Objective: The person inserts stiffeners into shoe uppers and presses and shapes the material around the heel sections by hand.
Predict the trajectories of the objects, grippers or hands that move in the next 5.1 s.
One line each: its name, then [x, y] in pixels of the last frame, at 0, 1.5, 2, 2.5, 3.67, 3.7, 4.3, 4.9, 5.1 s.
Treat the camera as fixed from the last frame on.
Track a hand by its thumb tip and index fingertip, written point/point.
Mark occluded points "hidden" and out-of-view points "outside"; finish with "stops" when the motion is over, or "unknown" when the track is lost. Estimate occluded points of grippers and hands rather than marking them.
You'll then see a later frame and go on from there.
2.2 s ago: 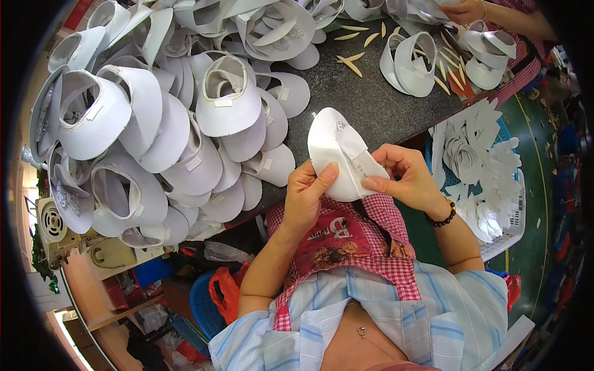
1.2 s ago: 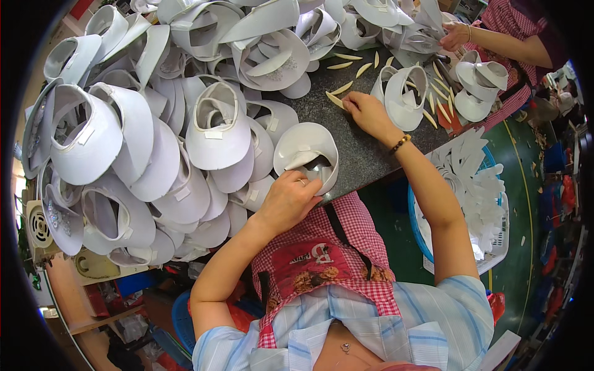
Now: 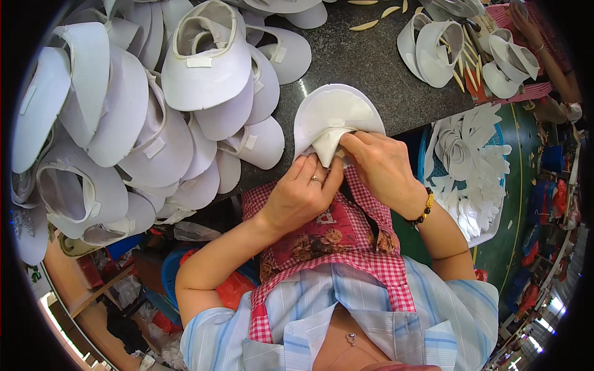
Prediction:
white shoe upper with sparkly bow: [336, 122] [319, 125] [315, 132] [348, 121] [345, 116] [339, 118] [333, 91] [333, 98] [330, 98]
left hand: [329, 183]/[332, 163] [314, 177]/[321, 142] [307, 179]/[310, 143] [334, 178]/[332, 157] [341, 174]/[339, 163] [342, 173]/[339, 164] [333, 126]/[331, 97] [318, 119]/[321, 95] [324, 134]/[327, 99]
right hand: [356, 159]/[347, 145] [339, 172]/[341, 155] [337, 180]/[328, 147] [363, 151]/[356, 138] [364, 155]/[363, 141] [366, 158]/[364, 141] [361, 107]/[363, 101] [342, 133]/[352, 114] [351, 137]/[360, 124]

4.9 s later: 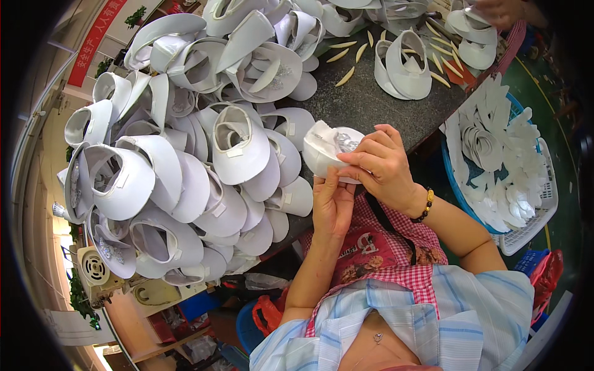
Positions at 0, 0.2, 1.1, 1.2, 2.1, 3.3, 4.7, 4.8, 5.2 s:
white shoe upper with sparkly bow: [332, 151] [328, 152] [330, 164] [333, 173] [324, 182] [353, 182] [354, 179] [352, 180] [361, 174]
left hand: [328, 170]/[328, 151] [331, 179]/[331, 153] [331, 209]/[327, 182] [338, 208]/[332, 185] [321, 209]/[316, 189] [331, 208]/[322, 201] [341, 150]/[347, 138] [345, 151]/[352, 141] [349, 141]/[349, 131]
right hand: [345, 174]/[346, 158] [351, 174]/[354, 163] [358, 209]/[358, 195] [365, 202]/[359, 195] [345, 218]/[341, 203] [365, 188]/[369, 185] [365, 156]/[372, 151] [364, 155]/[372, 151] [374, 159]/[383, 154]

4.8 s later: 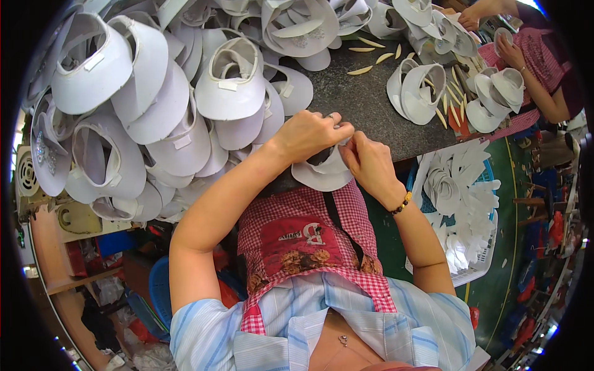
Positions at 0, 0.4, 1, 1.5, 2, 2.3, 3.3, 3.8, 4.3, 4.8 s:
white shoe upper with sparkly bow: [323, 165] [337, 163] [325, 146] [322, 148] [322, 149] [321, 148] [339, 149] [328, 154] [327, 152] [336, 151]
left hand: [328, 135]/[340, 128] [339, 127]/[345, 118] [327, 158]/[325, 153] [323, 178]/[328, 158] [316, 177]/[323, 158] [317, 177]/[325, 158] [315, 174]/[321, 161] [300, 168]/[308, 156] [296, 166]/[303, 154] [304, 162]/[309, 155]
right hand: [345, 147]/[354, 146] [354, 154]/[364, 153] [350, 140]/[353, 152] [344, 151]/[358, 158] [344, 153]/[360, 157] [341, 155]/[358, 156] [340, 187]/[338, 171] [332, 192]/[329, 164] [324, 188]/[318, 160] [344, 200]/[336, 176]

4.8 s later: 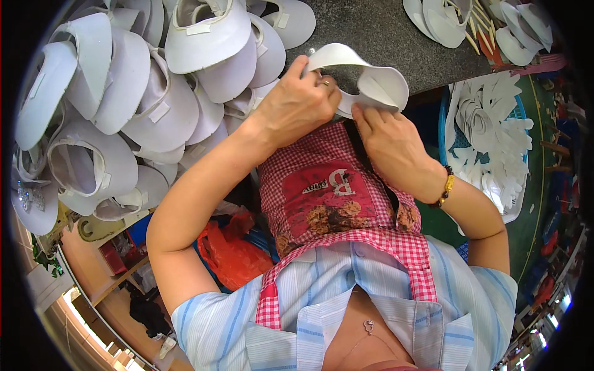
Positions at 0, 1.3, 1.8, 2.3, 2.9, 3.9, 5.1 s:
white shoe upper with sparkly bow: [357, 82] [342, 69] [341, 65] [352, 70] [351, 63] [355, 64] [358, 64]
left hand: [320, 99]/[324, 90] [305, 104]/[307, 89] [300, 106]/[301, 94] [363, 102]/[359, 85] [355, 96]/[360, 83] [360, 107]/[360, 90] [351, 110]/[358, 88]
right hand: [374, 139]/[361, 111] [339, 104]/[329, 84] [335, 111]/[333, 88] [376, 76]/[382, 66] [386, 95]/[384, 88] [385, 78]/[384, 66] [384, 95]/[376, 83]

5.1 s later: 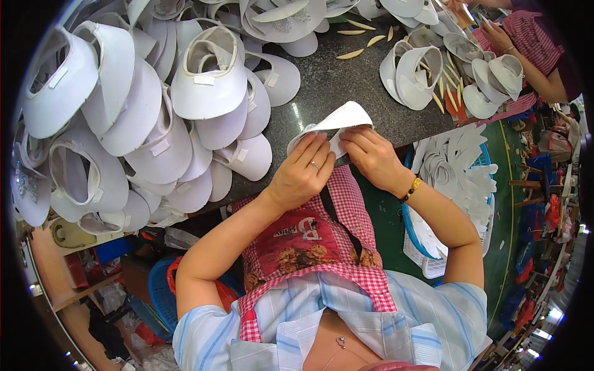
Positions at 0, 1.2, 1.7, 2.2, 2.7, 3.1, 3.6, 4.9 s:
white shoe upper with sparkly bow: [333, 126] [334, 133] [323, 131] [332, 127] [338, 166] [337, 196] [342, 205] [294, 146]
left hand: [323, 167]/[330, 148] [308, 177]/[315, 158] [310, 161]/[306, 148] [303, 132]/[318, 137] [320, 144]/[339, 93] [320, 177]/[314, 182] [320, 187]/[319, 187] [304, 157]/[305, 147]
right hand: [353, 154]/[347, 143] [365, 159]/[348, 142] [345, 162]/[323, 152] [350, 147]/[344, 159] [355, 153]/[357, 147] [335, 172]/[342, 163] [337, 174]/[341, 173] [314, 172]/[330, 169]

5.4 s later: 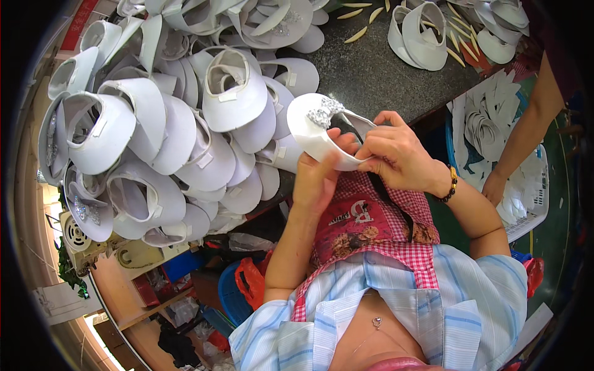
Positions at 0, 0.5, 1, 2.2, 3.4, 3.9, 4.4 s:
white shoe upper with sparkly bow: [327, 130] [350, 105] [348, 130] [365, 142] [360, 121] [364, 121] [513, 120]
left hand: [329, 145]/[334, 134] [364, 157]/[354, 110] [338, 137]/[335, 114] [346, 155]/[345, 130] [341, 144]/[342, 138] [364, 150]/[362, 135] [305, 225]/[381, 253]
right hand: [361, 167]/[366, 161] [364, 136]/[373, 134] [354, 149]/[357, 140] [395, 135]/[378, 128] [376, 146]/[377, 114] [394, 136]/[380, 118] [506, 141]/[510, 136]

